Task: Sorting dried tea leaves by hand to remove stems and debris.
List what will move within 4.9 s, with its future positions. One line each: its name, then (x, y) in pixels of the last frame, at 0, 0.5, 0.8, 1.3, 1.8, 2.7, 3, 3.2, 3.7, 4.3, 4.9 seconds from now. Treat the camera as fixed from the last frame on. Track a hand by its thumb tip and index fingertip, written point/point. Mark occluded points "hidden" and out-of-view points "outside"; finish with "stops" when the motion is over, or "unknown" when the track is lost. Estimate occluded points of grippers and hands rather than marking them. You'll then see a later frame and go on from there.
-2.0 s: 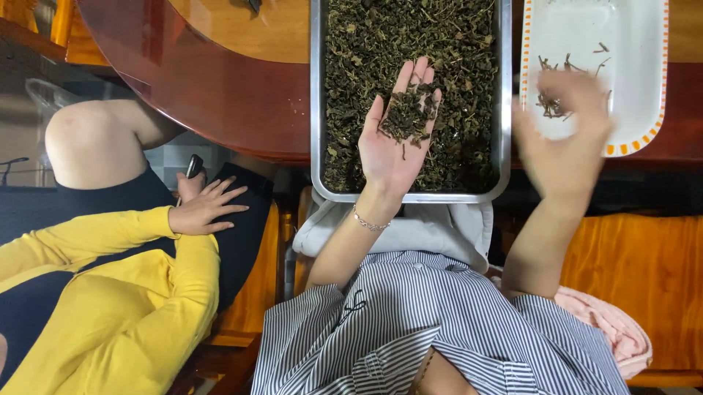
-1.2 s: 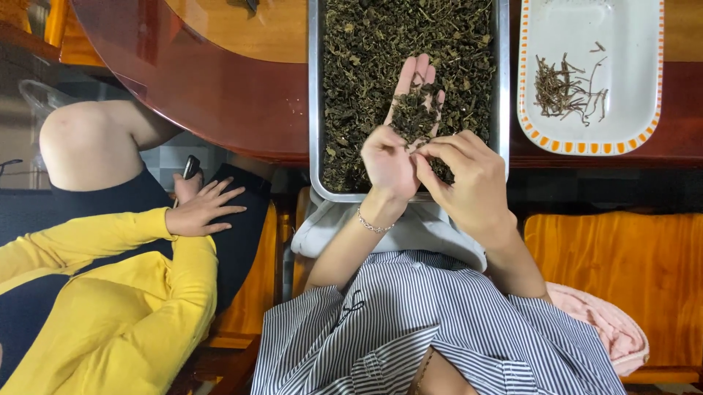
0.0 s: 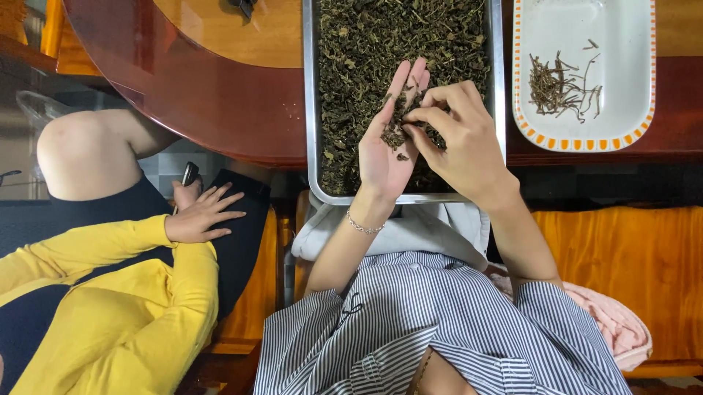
clump of dried tea leaves: hidden hidden hidden hidden hidden (401, 122) (394, 109) (391, 115) hidden hidden hidden
left hand: (392, 99)/(407, 63) (399, 103)/(408, 66) (424, 115)/(413, 68) (402, 150)/(403, 107) (380, 131)/(387, 110) (398, 157)/(402, 89) (390, 141)/(405, 81) (384, 142)/(404, 95) (383, 139)/(404, 95) (380, 138)/(404, 103) (387, 133)/(415, 109)
right hand: (409, 124)/(413, 116) (419, 123)/(423, 120) (434, 119)/(435, 113) (433, 116)/(429, 111) (471, 90)/(478, 83) (408, 148)/(411, 90) (404, 134)/(404, 84) (408, 137)/(399, 93) (401, 105)/(395, 93) (407, 107)/(406, 104) (526, 84)/(526, 114)

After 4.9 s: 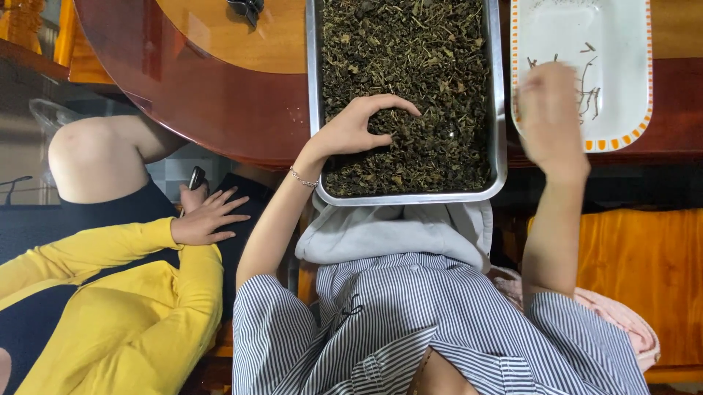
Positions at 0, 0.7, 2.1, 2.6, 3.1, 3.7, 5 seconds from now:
left hand: (390, 137)/(417, 114) (397, 139)/(415, 112) (407, 120)/(425, 101) (417, 132)/(444, 128) (442, 142)/(469, 140) (443, 141)/(466, 138) (439, 149)/(478, 156)
right hand: (526, 89)/(527, 118) (408, 119)/(408, 111) (531, 76)/(533, 83) (388, 126)/(385, 122) (411, 115)/(427, 138) (399, 96)/(431, 131) (431, 119)/(404, 118)

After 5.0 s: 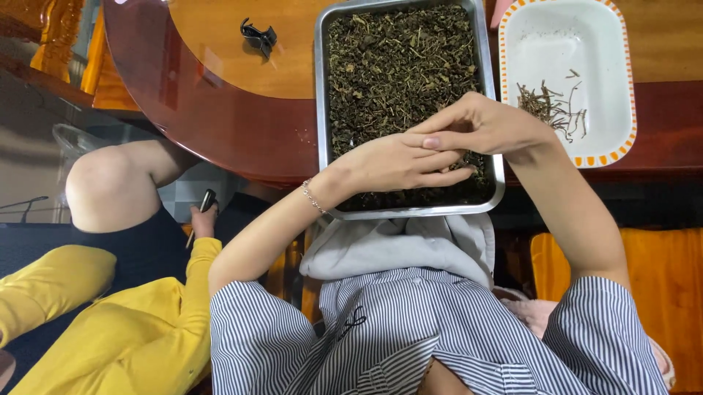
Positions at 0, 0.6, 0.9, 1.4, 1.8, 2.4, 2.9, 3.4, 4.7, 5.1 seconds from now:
left hand: (437, 168)/(473, 173) (427, 182)/(450, 176) (433, 201)/(442, 195) (378, 136)/(381, 135) (370, 128)/(369, 113) (385, 113)/(385, 116) (399, 109)/(410, 106) (401, 108)/(405, 105) (406, 116)/(411, 106) (406, 116)/(414, 105)
right hand: (427, 139)/(403, 138) (407, 139)/(433, 165) (388, 158)/(429, 184) (418, 116)/(419, 124) (395, 110)/(385, 110) (407, 113)/(415, 108) (463, 107)/(460, 96) (448, 112)/(450, 106) (527, 81)/(523, 84) (456, 97)/(454, 94)

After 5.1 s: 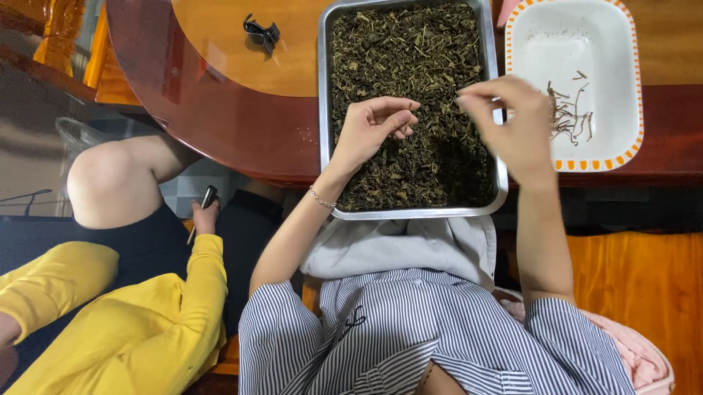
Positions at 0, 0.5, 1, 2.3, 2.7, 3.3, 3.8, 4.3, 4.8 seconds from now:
thin tea stem: hidden hidden hidden hidden (413, 107) (418, 116) (516, 88) hidden hidden
thin tea stem: hidden hidden hidden hidden hidden hidden hidden (405, 120) (424, 102)
left hand: (410, 115)/(418, 105) (394, 109)/(391, 66) (393, 134)/(392, 125) (370, 105)/(375, 105) (389, 100)/(393, 98) (407, 108)/(412, 101) stops
right hand: (461, 97)/(459, 94) (457, 97)/(456, 89) (539, 88)/(542, 64) (389, 104)/(391, 107) (414, 102)/(420, 102) (427, 115)/(427, 113) (526, 87)/(525, 90) (405, 129)/(416, 123) (431, 108)/(431, 102)

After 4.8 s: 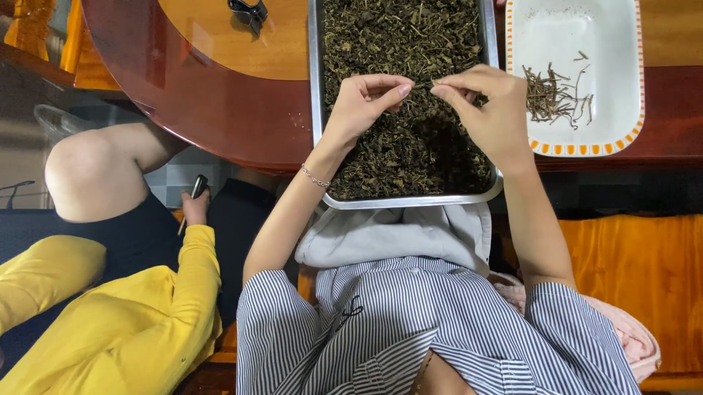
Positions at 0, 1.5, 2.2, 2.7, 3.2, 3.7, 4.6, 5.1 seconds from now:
left hand: (409, 92)/(413, 84) (385, 118)/(377, 111) (399, 111)/(405, 102) (394, 119)/(396, 111) (386, 120)/(392, 115) (398, 121)/(392, 112) (419, 115)/(414, 93) (413, 133)/(414, 109)
right hand: (431, 91)/(431, 85) (500, 77)/(503, 72) (422, 90)/(418, 93) (566, 64)/(561, 68) (417, 109)/(411, 105) (420, 108)/(408, 99) (419, 109)/(420, 106) (417, 114)/(421, 109)

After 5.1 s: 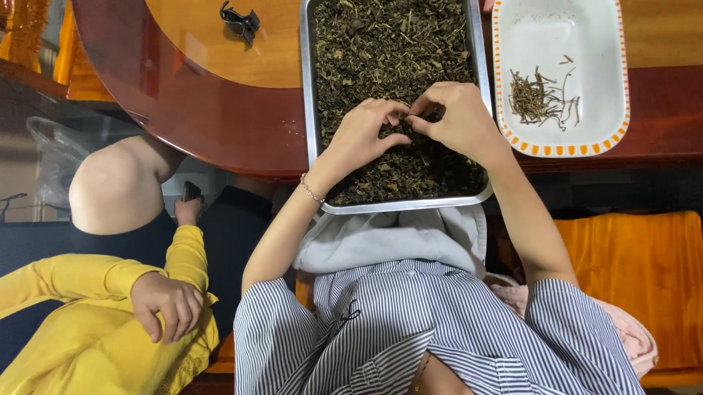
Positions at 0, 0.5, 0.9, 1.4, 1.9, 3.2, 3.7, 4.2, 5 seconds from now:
left hand: (405, 137)/(405, 114) (399, 124)/(401, 115) (400, 156)/(411, 128) (393, 125)/(399, 116) (403, 122)/(404, 105) (403, 120)/(404, 111) (404, 121)/(406, 112) (401, 118)/(402, 118) (396, 119)/(398, 116)
right hand: (408, 119)/(413, 113) (429, 102)/(426, 100) (503, 89)/(514, 81) (455, 143)/(450, 133) (403, 172)/(403, 158) (418, 111)/(414, 100) (415, 114)/(411, 97) (447, 115)/(441, 106) outside/(594, 315)

